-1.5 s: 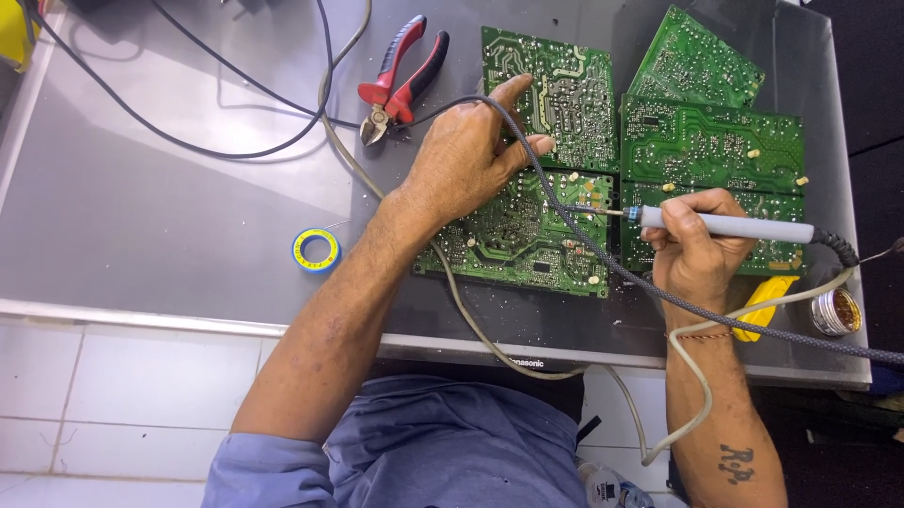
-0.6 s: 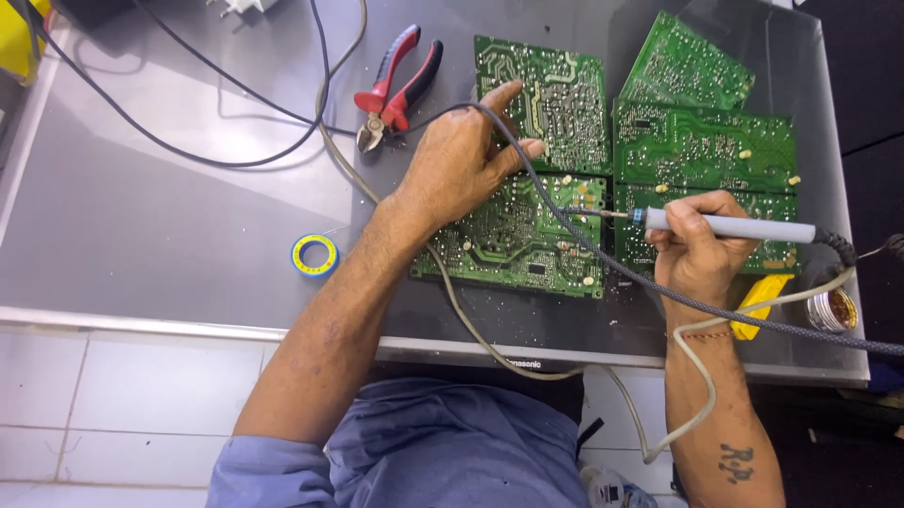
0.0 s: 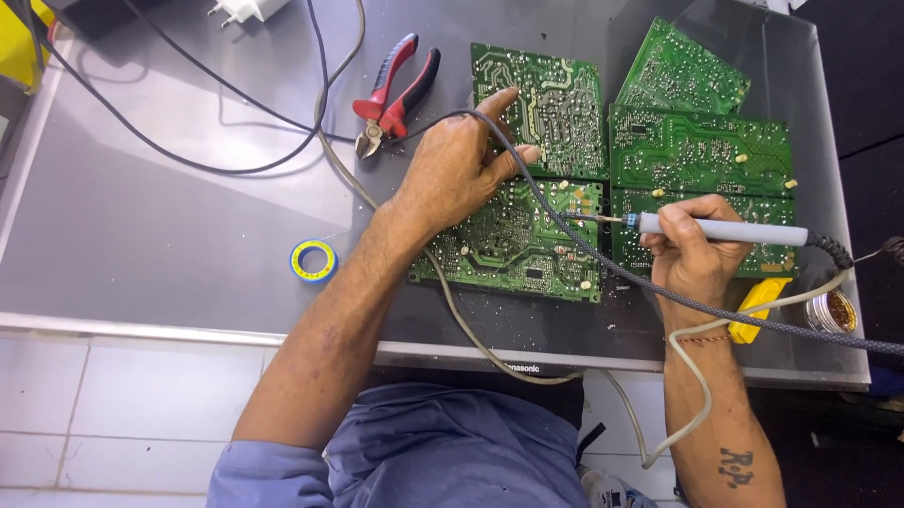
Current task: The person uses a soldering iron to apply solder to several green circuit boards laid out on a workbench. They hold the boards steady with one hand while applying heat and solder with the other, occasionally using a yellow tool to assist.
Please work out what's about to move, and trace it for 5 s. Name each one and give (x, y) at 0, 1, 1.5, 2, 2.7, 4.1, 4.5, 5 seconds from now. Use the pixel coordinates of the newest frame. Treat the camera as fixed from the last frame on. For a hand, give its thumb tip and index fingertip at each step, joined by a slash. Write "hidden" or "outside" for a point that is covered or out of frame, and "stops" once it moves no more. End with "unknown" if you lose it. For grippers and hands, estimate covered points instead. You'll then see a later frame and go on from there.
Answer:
grey soldering iron: (703, 227) (693, 233) (689, 232) (692, 234) (710, 239) (743, 370) (717, 363) (711, 356)
left hand: (534, 153)/(511, 89) (534, 154)/(509, 90) (535, 155)/(510, 90) (533, 154)/(510, 89) (535, 155)/(511, 89) (552, 152)/(531, 95) stops
right hand: (669, 210)/(672, 217) (656, 215)/(659, 220) (655, 214)/(656, 220) (657, 216)/(658, 220) (671, 221)/(675, 228) (723, 350)/(758, 356) (687, 322)/(695, 328) (683, 314)/(690, 320)

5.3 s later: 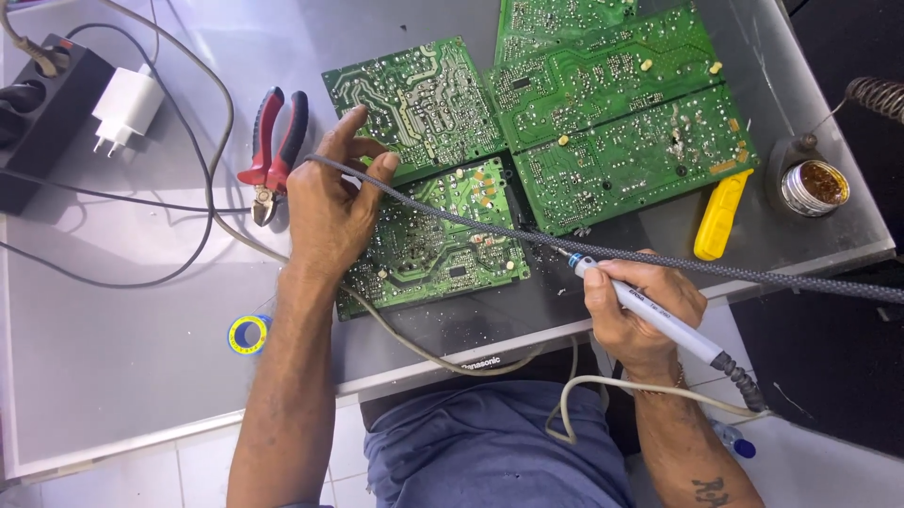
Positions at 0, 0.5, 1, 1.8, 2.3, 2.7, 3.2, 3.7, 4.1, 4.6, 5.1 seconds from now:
grey soldering iron: (637, 301) (639, 299) (638, 307) (621, 280) (641, 300) (637, 309) (681, 330) (677, 264) (610, 189) (604, 172) (599, 171)
left hand: (395, 154)/(363, 110) (395, 155)/(363, 111) (396, 155)/(361, 110) (396, 155)/(362, 110) (396, 155)/(361, 110) (399, 155)/(363, 109) (396, 156)/(361, 110) (384, 159)/(355, 110) (387, 156)/(345, 105) stops
right hand: (596, 266)/(604, 271) (600, 266)/(611, 270) (598, 268)/(607, 275) (580, 249)/(588, 246) (597, 266)/(608, 264) (597, 275)/(605, 280) (639, 292)/(648, 297) (631, 243)/(644, 255) (575, 178)/(585, 182) (570, 162)/(577, 169) (564, 163)/(574, 168)

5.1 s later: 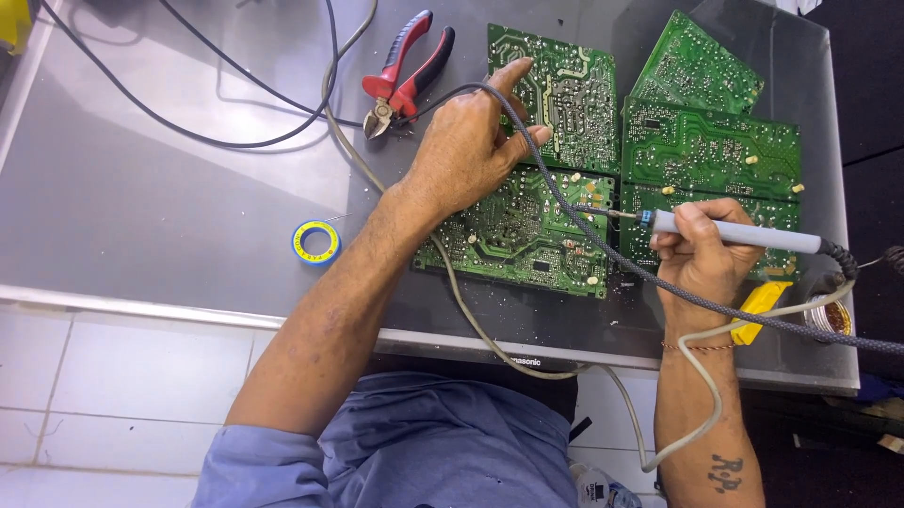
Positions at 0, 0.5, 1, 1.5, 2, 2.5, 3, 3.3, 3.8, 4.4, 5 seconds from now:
grey soldering iron: (715, 230) (713, 227) (715, 228) (713, 230) (715, 230) (716, 229) (717, 232) (718, 233) (713, 229) (718, 234) (824, 319)
left hand: (546, 133)/(525, 60) (544, 133)/(526, 59) (545, 133)/(525, 59) (546, 134)/(527, 61) (546, 135)/(527, 62) (546, 135)/(528, 61) (544, 134)/(527, 60) (545, 135)/(528, 61) (554, 126)/(528, 60) (553, 126)/(529, 60) (548, 166)/(559, 138)
right hand: (683, 210)/(692, 218) (679, 207)/(688, 216) (683, 207)/(690, 221) (680, 210)/(688, 221) (682, 210)/(688, 221) (682, 208)/(690, 221) (683, 209)/(691, 222) (683, 212)/(688, 222) (678, 206)/(685, 217) (683, 212)/(687, 223) (814, 298)/(805, 304)

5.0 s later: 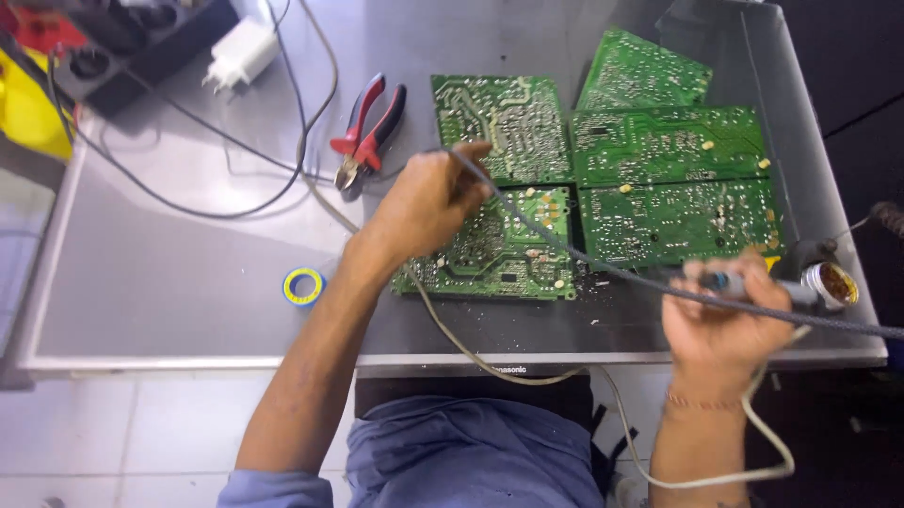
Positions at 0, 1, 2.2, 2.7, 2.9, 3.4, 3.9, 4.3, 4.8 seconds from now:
grey soldering iron: (763, 289) outside hidden (843, 401) (845, 398) (823, 349) (679, 183) (643, 192) (626, 196)
yellow tester screwdriver: hidden (774, 272) (649, 346) (503, 334) (509, 362) (502, 163) (440, 131) (433, 145) (431, 153)
left hand: (484, 191)/(493, 164) (764, 340)/(770, 291) (661, 362)/(666, 331) (536, 284)/(545, 282) (538, 303)/(560, 324) (502, 110)/(504, 112) (433, 82)/(449, 111) (418, 105)/(442, 127) (422, 116)/(436, 115)
right hand: (749, 271)/(744, 278) outside unknown

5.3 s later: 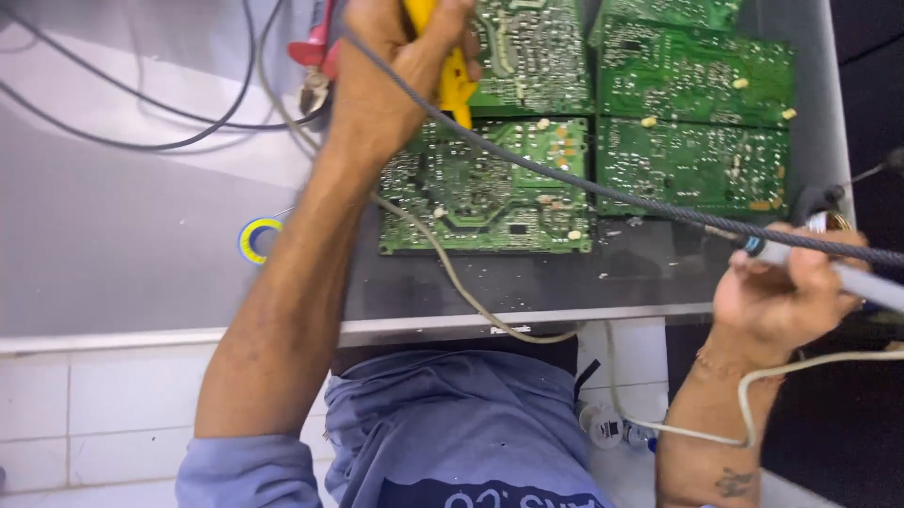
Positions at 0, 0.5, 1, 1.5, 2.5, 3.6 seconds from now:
grey soldering iron: (826, 271) (758, 299) (751, 308) (745, 306) (731, 191) (647, 162)
yellow tester screwdriver: (451, 68) (473, 60) (462, 53) (460, 46) (424, 51) (415, 43)
left hand: outside/(461, 29) outside outside outside outside/(438, 19) outside
right hand: (796, 244)/(801, 258) (729, 280)/(738, 281) (724, 290)/(735, 292) (718, 289)/(728, 293) (695, 174)/(705, 176) (609, 143)/(617, 146)

